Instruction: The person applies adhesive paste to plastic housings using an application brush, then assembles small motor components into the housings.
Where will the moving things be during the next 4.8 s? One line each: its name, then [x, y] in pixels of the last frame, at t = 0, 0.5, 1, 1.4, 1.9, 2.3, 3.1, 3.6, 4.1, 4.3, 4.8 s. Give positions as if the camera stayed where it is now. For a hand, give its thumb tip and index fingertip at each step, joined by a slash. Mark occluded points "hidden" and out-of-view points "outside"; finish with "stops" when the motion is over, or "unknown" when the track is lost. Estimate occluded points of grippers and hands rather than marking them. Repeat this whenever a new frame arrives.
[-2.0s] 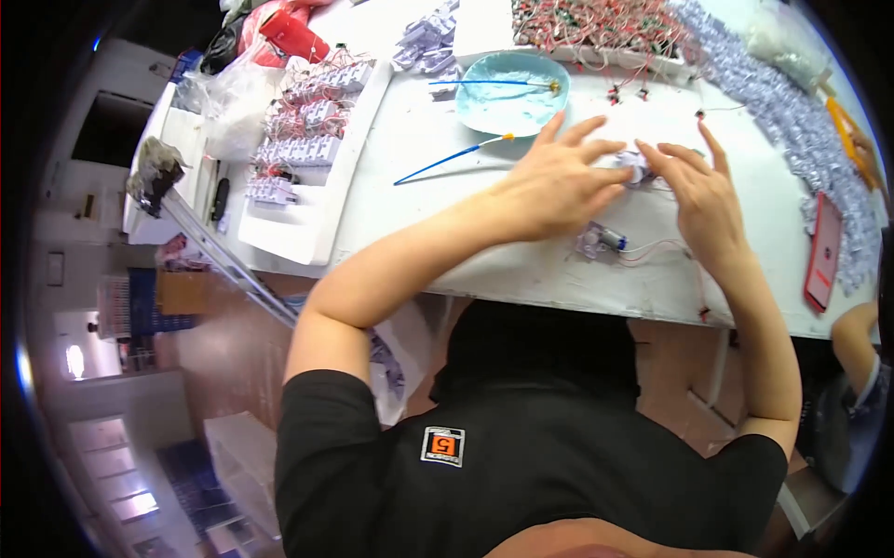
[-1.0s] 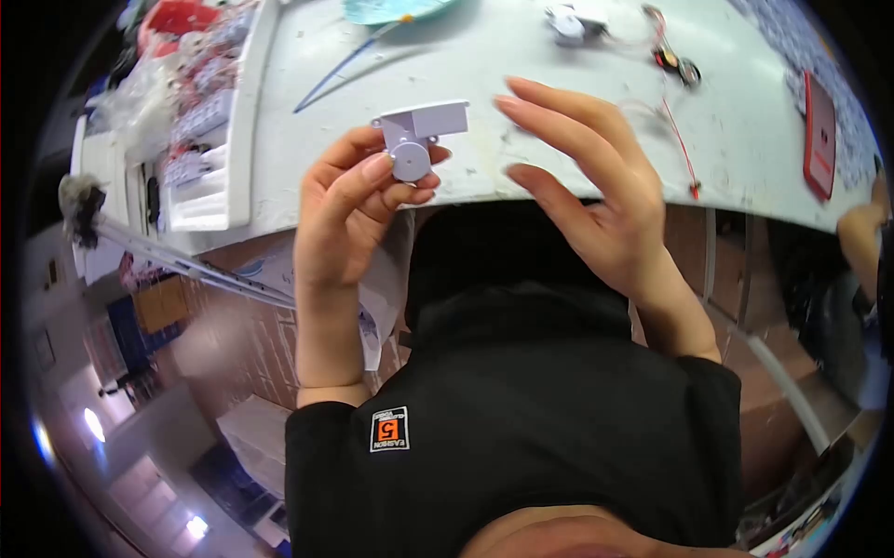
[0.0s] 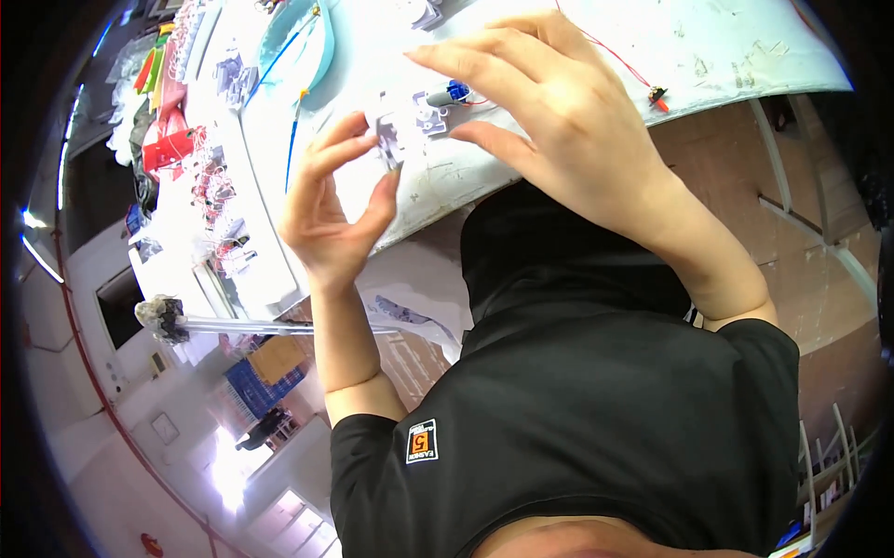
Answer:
lavender plastic housing cover: [387, 138] [404, 127] [408, 135] [414, 134] [424, 128] [426, 127] [420, 129] [419, 123] [423, 124] [432, 121] [431, 121]
motor housing with red wires: [436, 107] [427, 117] [433, 114] [437, 111] [447, 104] [439, 107] [432, 131] [432, 127] [441, 119] [447, 117] [439, 116]
left hand: [398, 174]/[373, 135] [396, 162]/[379, 111] [403, 164]/[389, 111] [410, 163]/[400, 109] [420, 158]/[421, 105] [425, 158]/[425, 108] [416, 159]/[412, 140] [421, 166]/[421, 137] [435, 172]/[426, 132] [441, 160]/[430, 132] [437, 163]/[425, 130]
right hand: [470, 122]/[421, 73] [457, 98]/[417, 43] [458, 94]/[429, 38] [457, 95]/[426, 38] [468, 87]/[433, 25] [469, 89]/[469, 57] [480, 118]/[476, 101] [485, 127]/[492, 105] [487, 117]/[476, 99] [491, 105]/[464, 95] [504, 97]/[437, 98]

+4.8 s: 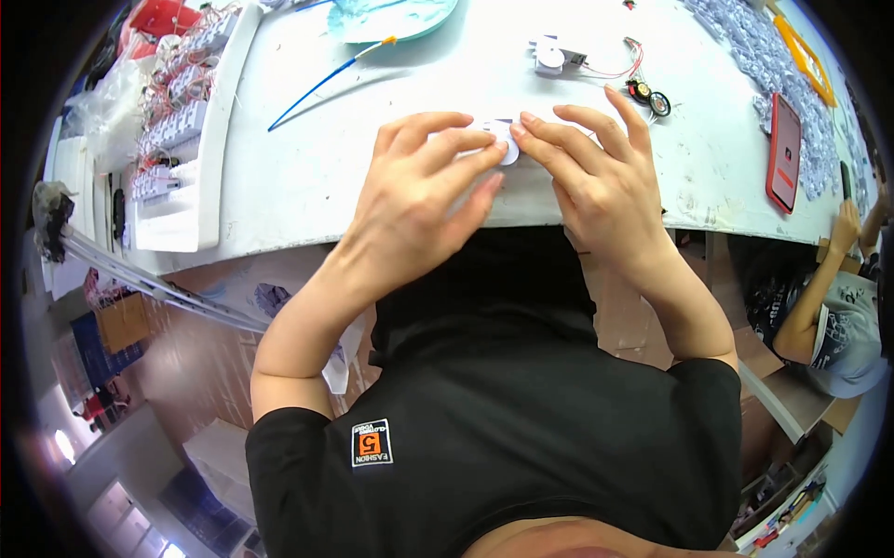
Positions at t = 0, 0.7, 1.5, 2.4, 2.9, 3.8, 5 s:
lavender plastic housing cover: [500, 142] [500, 140] [492, 151] [496, 160] [504, 155] [265, 184] hidden
motor housing with red wires: [508, 142] [509, 144] [496, 164] [500, 174] [509, 170] [276, 191] hidden
left hand: [482, 179]/[500, 148] [488, 171]/[496, 141] [476, 177]/[479, 135] [460, 183]/[471, 158] [462, 188]/[459, 154] [226, 167]/[262, 157] unknown
right hand: [561, 158]/[518, 129] [531, 161]/[521, 132] [507, 169]/[504, 142] [504, 177]/[494, 148] [505, 176]/[498, 145] [292, 159]/[238, 148] [155, 129]/[140, 115]

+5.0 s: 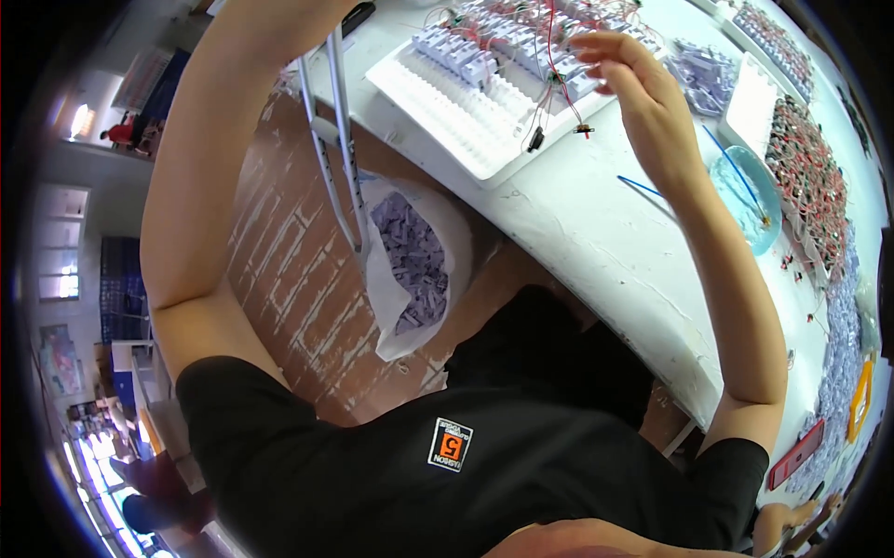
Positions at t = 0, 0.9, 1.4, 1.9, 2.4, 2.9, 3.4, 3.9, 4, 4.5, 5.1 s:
lavender plastic housing cover: hidden [432, 63] [439, 149] [456, 152] [452, 154] [457, 156] [456, 158] [454, 160] [454, 161] [454, 161] [436, 103]
motor housing with red wires: hidden [436, 84] [445, 169] [464, 170] [460, 172] [465, 172] [464, 174] [462, 176] [462, 176] [462, 176] [440, 124]
left hand: outside [410, 78]/[414, 49] [426, 166]/[421, 140] [450, 171]/[444, 144] [449, 173]/[439, 147] [452, 177]/[444, 150] [451, 179]/[443, 152] [450, 182]/[442, 155] [450, 182]/[440, 155] [450, 183]/[441, 156] [427, 116]/[418, 98]
right hand: [591, 65]/[588, 31] [534, 65]/[518, 60] [513, 73]/[507, 74] [520, 75]/[511, 75] [513, 65]/[503, 62] [515, 75]/[508, 72] [517, 77]/[511, 69] [519, 77]/[513, 72] [520, 76]/[513, 70] [522, 79]/[514, 75] [514, 71]/[497, 63]

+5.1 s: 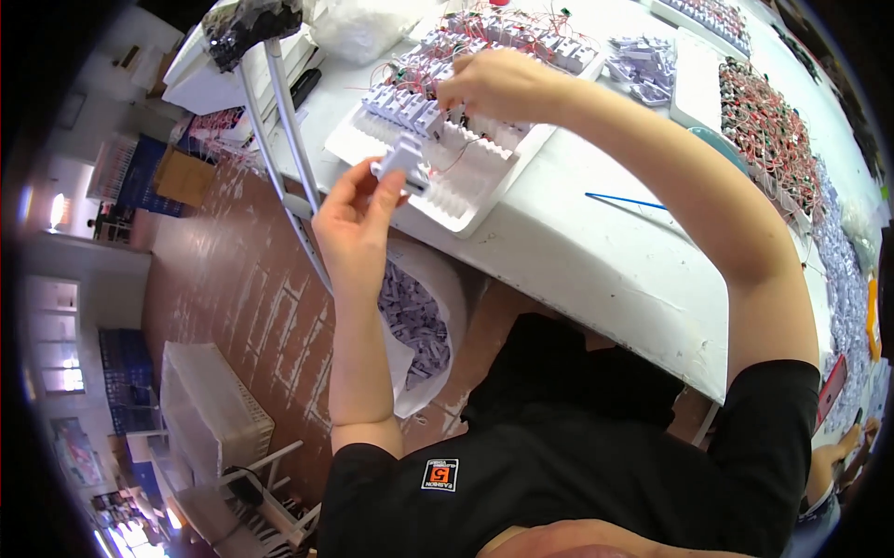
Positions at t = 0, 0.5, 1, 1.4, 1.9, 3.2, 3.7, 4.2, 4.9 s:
lavender plastic housing cover: [402, 158] [397, 56] [450, 108] [457, 115] stops
motor housing with red wires: [411, 177] [408, 76] [455, 124] [461, 126] [466, 130] stops
left hand: [397, 173]/[384, 155] [391, 67]/[383, 58] [437, 121]/[423, 106] [445, 133]/[429, 117] [455, 134]/[438, 120] [460, 128]/[449, 116] [451, 131]/[440, 120] stops
right hand: [470, 108]/[453, 104] [454, 111]/[456, 102] [451, 85]/[454, 82] [434, 86]/[436, 82] [467, 63]/[469, 59] [489, 77]/[488, 74] [461, 86]/[464, 87] [465, 81]/[456, 77] [674, 420]/[666, 406]

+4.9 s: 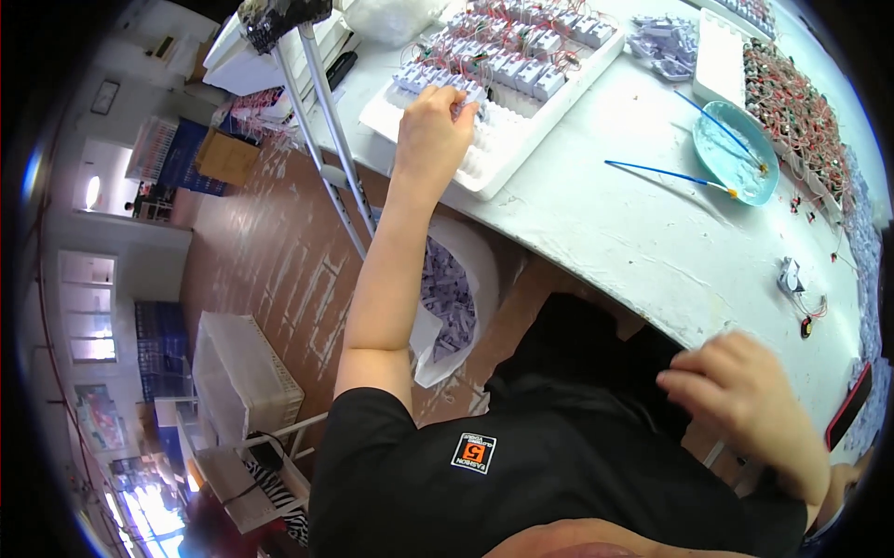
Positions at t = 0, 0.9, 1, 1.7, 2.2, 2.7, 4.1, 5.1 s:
left hand: [473, 106]/[462, 102] [464, 70]/[459, 69] [480, 63]/[477, 62] [474, 71]/[458, 69] [457, 57]/[449, 56] [466, 61]/[465, 52] [494, 58]/[491, 52] [508, 53]/[506, 48]
right hand: [683, 398]/[673, 380] [635, 342]/[620, 335] [634, 345]/[618, 342] [654, 347]/[658, 327] [649, 352]/[651, 332] unknown

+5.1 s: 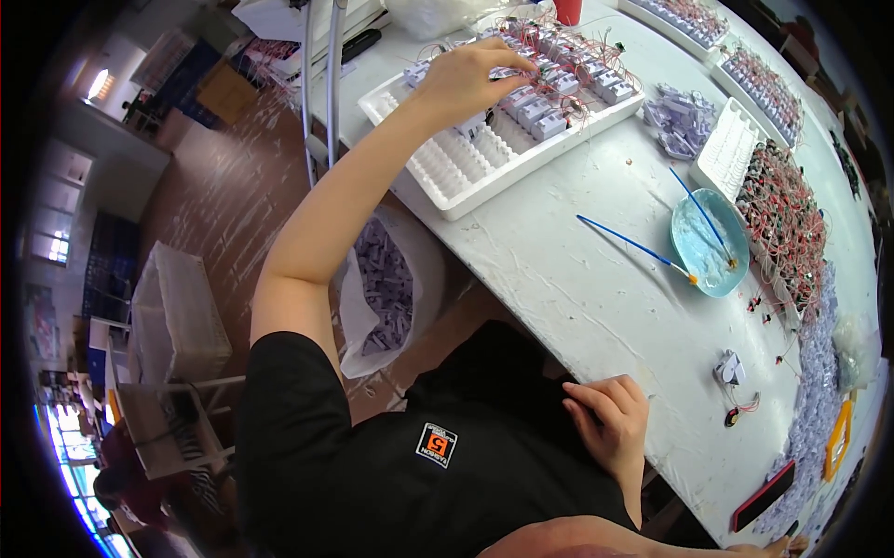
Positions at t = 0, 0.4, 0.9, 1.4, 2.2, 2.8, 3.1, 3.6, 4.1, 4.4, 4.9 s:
left hand: [526, 83]/[526, 78] [500, 84]/[504, 77] [469, 108]/[472, 93] [458, 124]/[460, 109] [456, 128]/[461, 117] [458, 124]/[462, 106] [455, 125]/[459, 108] [454, 124]/[459, 106] [453, 121]/[458, 104] [456, 120]/[459, 105] [459, 128]/[464, 118]

